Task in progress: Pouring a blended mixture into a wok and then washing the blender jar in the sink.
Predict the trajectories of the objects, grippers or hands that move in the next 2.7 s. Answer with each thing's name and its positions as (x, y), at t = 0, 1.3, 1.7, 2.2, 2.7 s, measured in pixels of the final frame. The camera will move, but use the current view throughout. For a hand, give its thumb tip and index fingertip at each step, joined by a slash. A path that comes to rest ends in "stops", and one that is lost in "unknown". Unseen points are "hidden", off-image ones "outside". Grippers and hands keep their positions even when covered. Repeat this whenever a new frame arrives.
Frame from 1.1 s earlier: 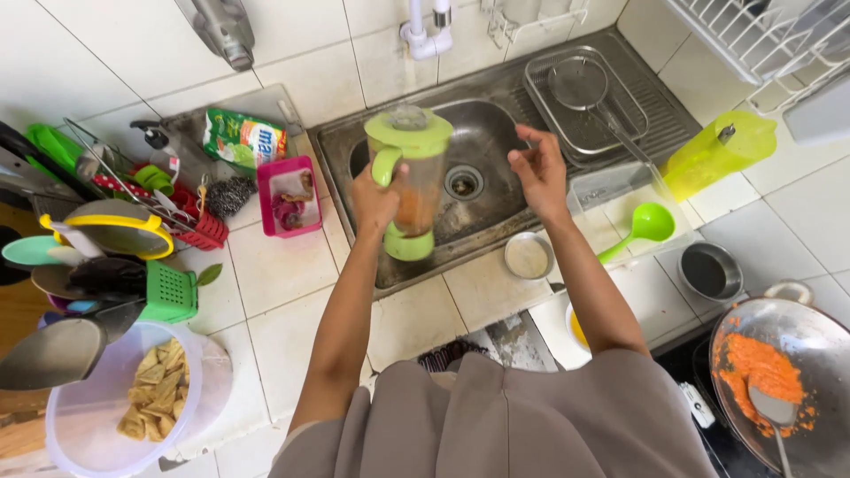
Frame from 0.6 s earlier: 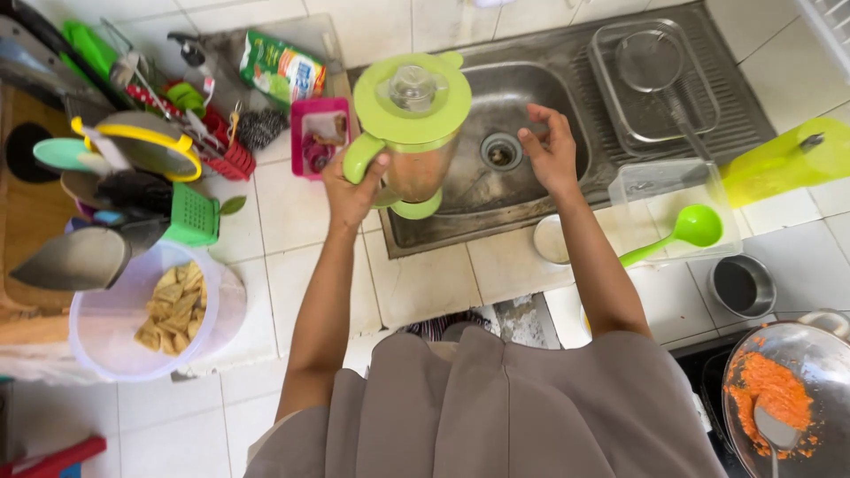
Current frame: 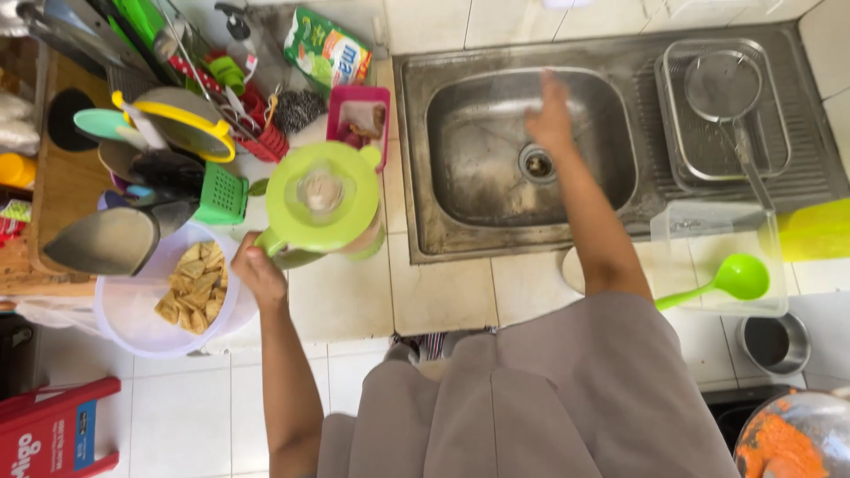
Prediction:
left hand: (249, 254)/(277, 247) (477, 194)/(474, 187) (514, 154)/(512, 154) (525, 131)/(536, 136) (485, 184)/(472, 181)
right hand: (529, 110)/(545, 70) (495, 117)/(490, 111) (517, 139)/(517, 140) (598, 34)/(602, 29) (513, 174)/(510, 164)

